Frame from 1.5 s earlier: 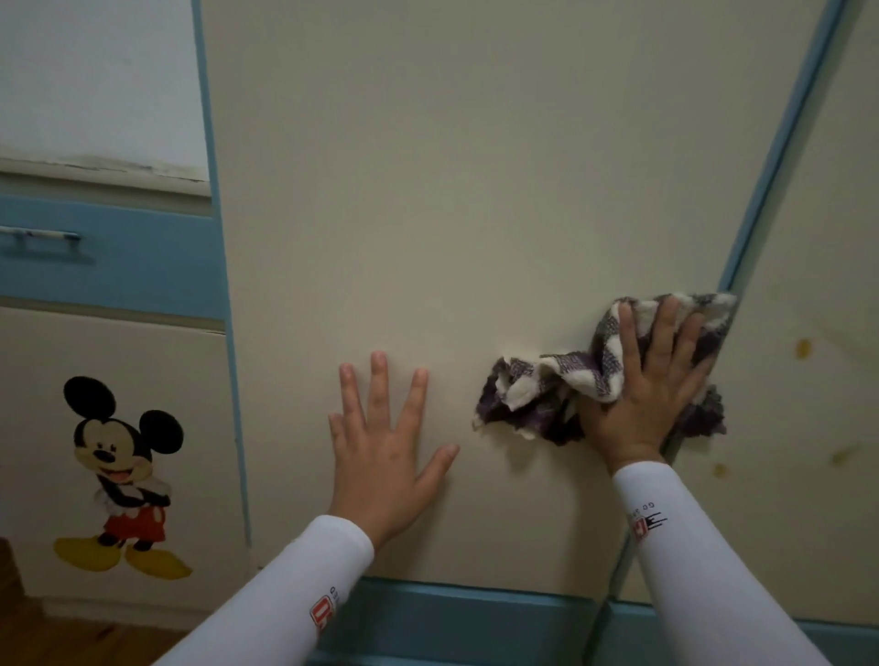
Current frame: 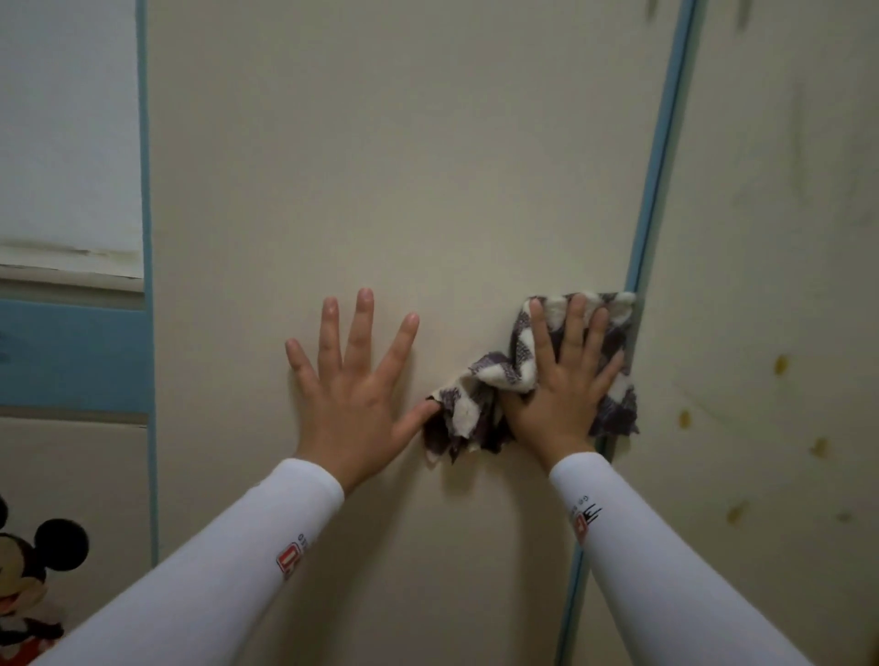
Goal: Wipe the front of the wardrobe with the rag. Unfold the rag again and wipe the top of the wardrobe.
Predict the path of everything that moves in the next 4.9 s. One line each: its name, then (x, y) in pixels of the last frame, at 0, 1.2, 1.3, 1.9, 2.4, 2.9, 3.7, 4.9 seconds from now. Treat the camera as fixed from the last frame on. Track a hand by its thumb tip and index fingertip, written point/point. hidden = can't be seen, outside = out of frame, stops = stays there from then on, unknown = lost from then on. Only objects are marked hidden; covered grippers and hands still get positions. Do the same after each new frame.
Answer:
purple and white checkered rag: (538, 375) outside outside outside outside outside outside outside
left hand: (435, 399)/(404, 314) outside outside outside outside outside outside outside
right hand: (486, 366)/(538, 302) outside outside outside outside outside outside outside

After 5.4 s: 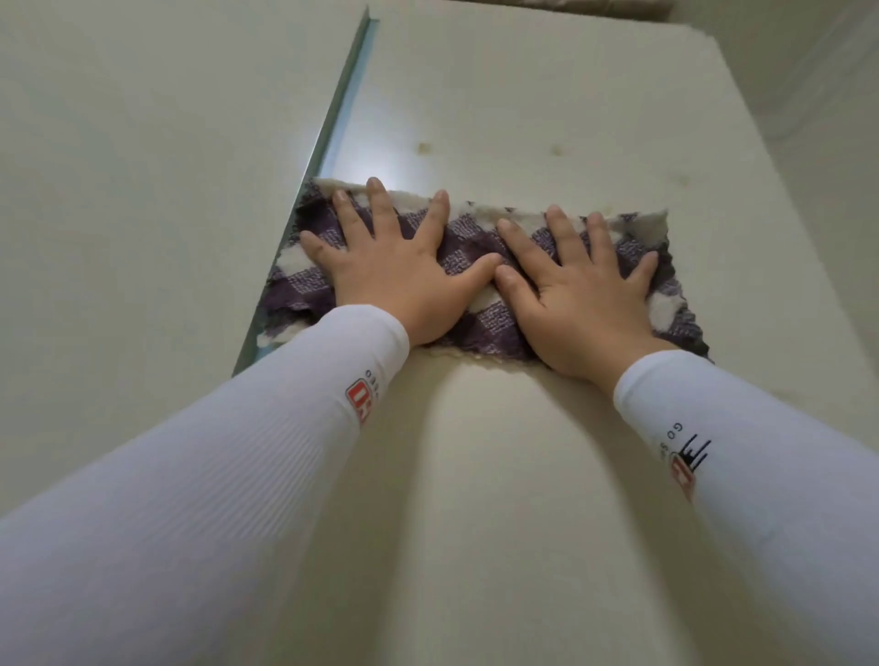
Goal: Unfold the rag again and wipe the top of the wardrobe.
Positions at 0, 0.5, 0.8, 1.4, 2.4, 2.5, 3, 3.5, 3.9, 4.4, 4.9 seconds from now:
purple and white checkered rag: (481, 279) (468, 154) (467, 139) (643, 142) (556, 127) (518, 126) (459, 180) (457, 219) (541, 244) (680, 259) (697, 346)
left hand: (497, 252)/(441, 182) (475, 130)/(438, 82) (456, 116)/(412, 87) (652, 124)/(599, 83) (554, 113)/(503, 73) (515, 110)/(465, 68) (448, 164)/(396, 108) (446, 207)/(390, 143) (542, 224)/(474, 158) (686, 241)/(612, 172) (703, 323)/(614, 238)
right hand: (501, 261)/(502, 213) (482, 136)/(487, 103) (477, 124)/(487, 86) (669, 130)/(676, 96) (573, 112)/(585, 76) (532, 112)/(541, 74) (458, 172)/(467, 128) (458, 219)/(463, 166) (555, 243)/(556, 187) (702, 255)/(697, 202) (718, 347)/(709, 280)

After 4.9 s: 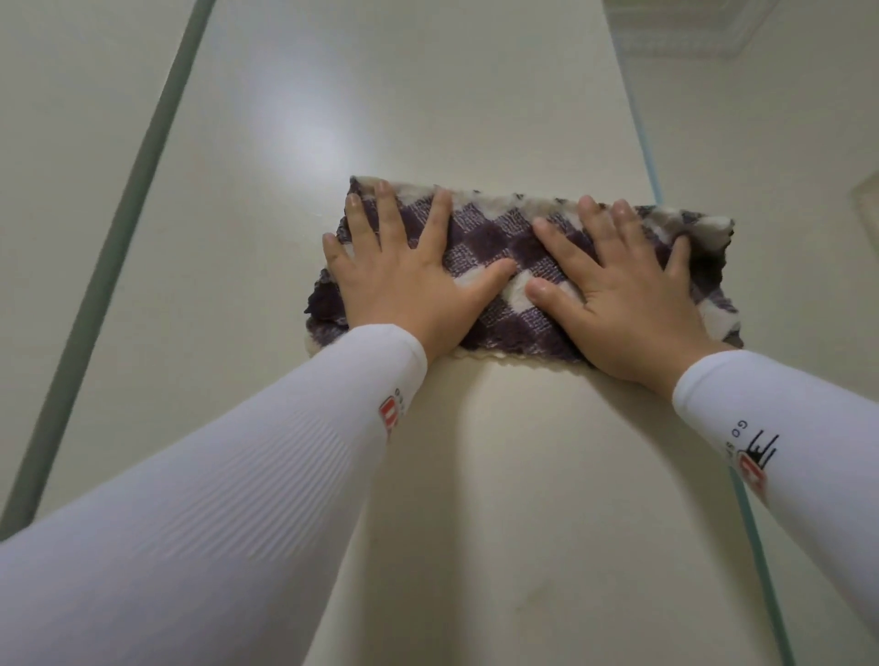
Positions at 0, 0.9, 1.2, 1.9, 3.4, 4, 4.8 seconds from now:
purple and white checkered rag: (522, 279) (451, 334) (387, 251) (295, 277) (437, 373) (478, 621) outside
left hand: (513, 256)/(444, 182) (438, 318)/(362, 226) (365, 242)/(302, 169) (261, 268)/(215, 186) (424, 359)/(336, 274) (470, 605)/(384, 477) outside
right hand: (530, 278)/(536, 214) (460, 338)/(466, 257) (383, 252)/(391, 186) (281, 277)/(297, 208) (438, 383)/(447, 295) (485, 630)/(500, 509) outside

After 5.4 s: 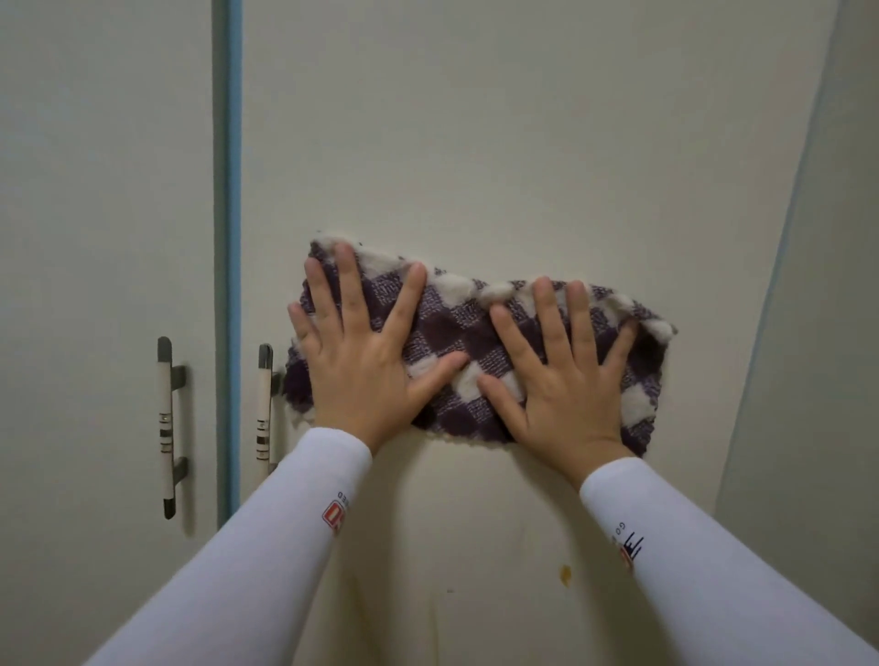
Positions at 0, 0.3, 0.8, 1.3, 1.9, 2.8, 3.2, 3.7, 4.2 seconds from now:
purple and white checkered rag: (475, 357) (455, 402) (446, 505) (456, 534) (556, 327) (566, 559) (503, 588) (375, 568) (362, 601)
left hand: (462, 342)/(410, 259) (441, 392)/(385, 313) (430, 490)/(377, 415) (447, 520)/(397, 439) (555, 305)/(479, 235) (563, 544)/(504, 472) (487, 570)/(416, 503) (354, 552)/(288, 484) (352, 583)/(301, 511)
right hand: (481, 362)/(501, 295) (463, 413)/(479, 346) (455, 512)/(463, 452) (470, 539)/(474, 480) (571, 334)/(586, 264) (580, 568)/(600, 510) (510, 592)/(516, 536) (385, 564)/(380, 509) (385, 592)/(381, 536)

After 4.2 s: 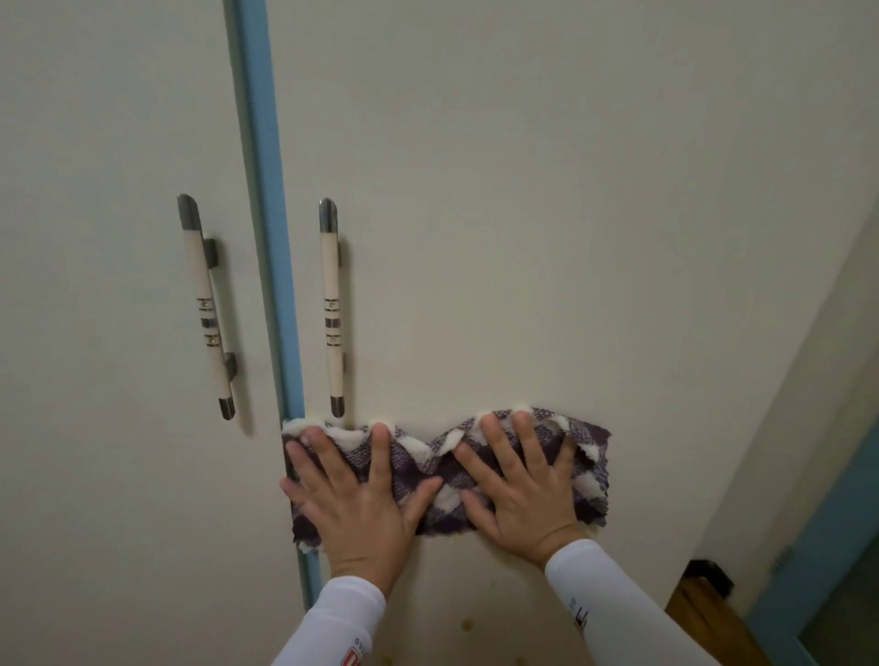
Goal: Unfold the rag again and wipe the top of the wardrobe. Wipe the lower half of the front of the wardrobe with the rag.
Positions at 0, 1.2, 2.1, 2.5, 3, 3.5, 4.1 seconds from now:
purple and white checkered rag: (446, 481) (396, 494) (493, 534) (632, 544) (634, 575) (460, 592) (391, 624)
left hand: (433, 466)/(368, 403) (353, 598)/(317, 523) (398, 587)/(361, 529) (402, 586)/(361, 534) (381, 595)/(364, 536) (320, 611)/(334, 558) (374, 625)/(351, 574)
right hand: (460, 471)/(458, 420) (325, 499)/(339, 463) (443, 538)/(459, 485) (586, 536)/(618, 478) (595, 569)/(630, 517) (406, 603)/(422, 546) (332, 639)/(345, 596)

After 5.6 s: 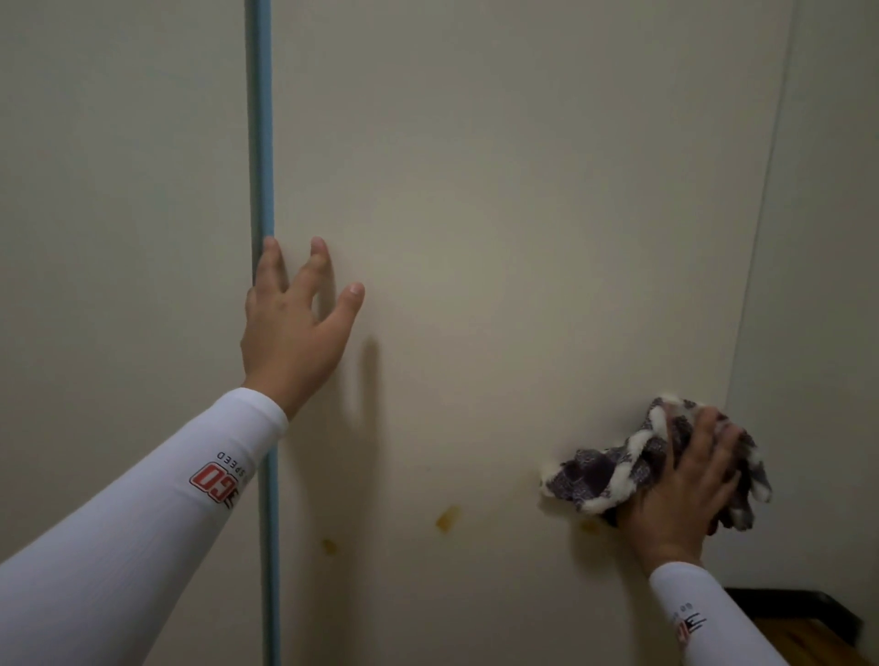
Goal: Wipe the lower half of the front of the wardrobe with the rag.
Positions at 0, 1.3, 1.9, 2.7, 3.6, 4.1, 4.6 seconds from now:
purple and white checkered rag: (662, 467) (363, 472) (434, 518) (642, 566) (470, 590) (371, 610) (409, 652)
left hand: (353, 281)/(319, 232) (342, 426)/(315, 362) (389, 466)/(330, 395) (425, 497)/(335, 408) (394, 512)/(336, 418) (329, 571)/(312, 501) (388, 624)/(321, 529)
right hand: (611, 456)/(656, 407) (275, 495)/(304, 418) (368, 548)/(359, 501) (589, 555)/(621, 492) (397, 616)/(414, 533) (283, 649)/(284, 571) outside/(326, 647)

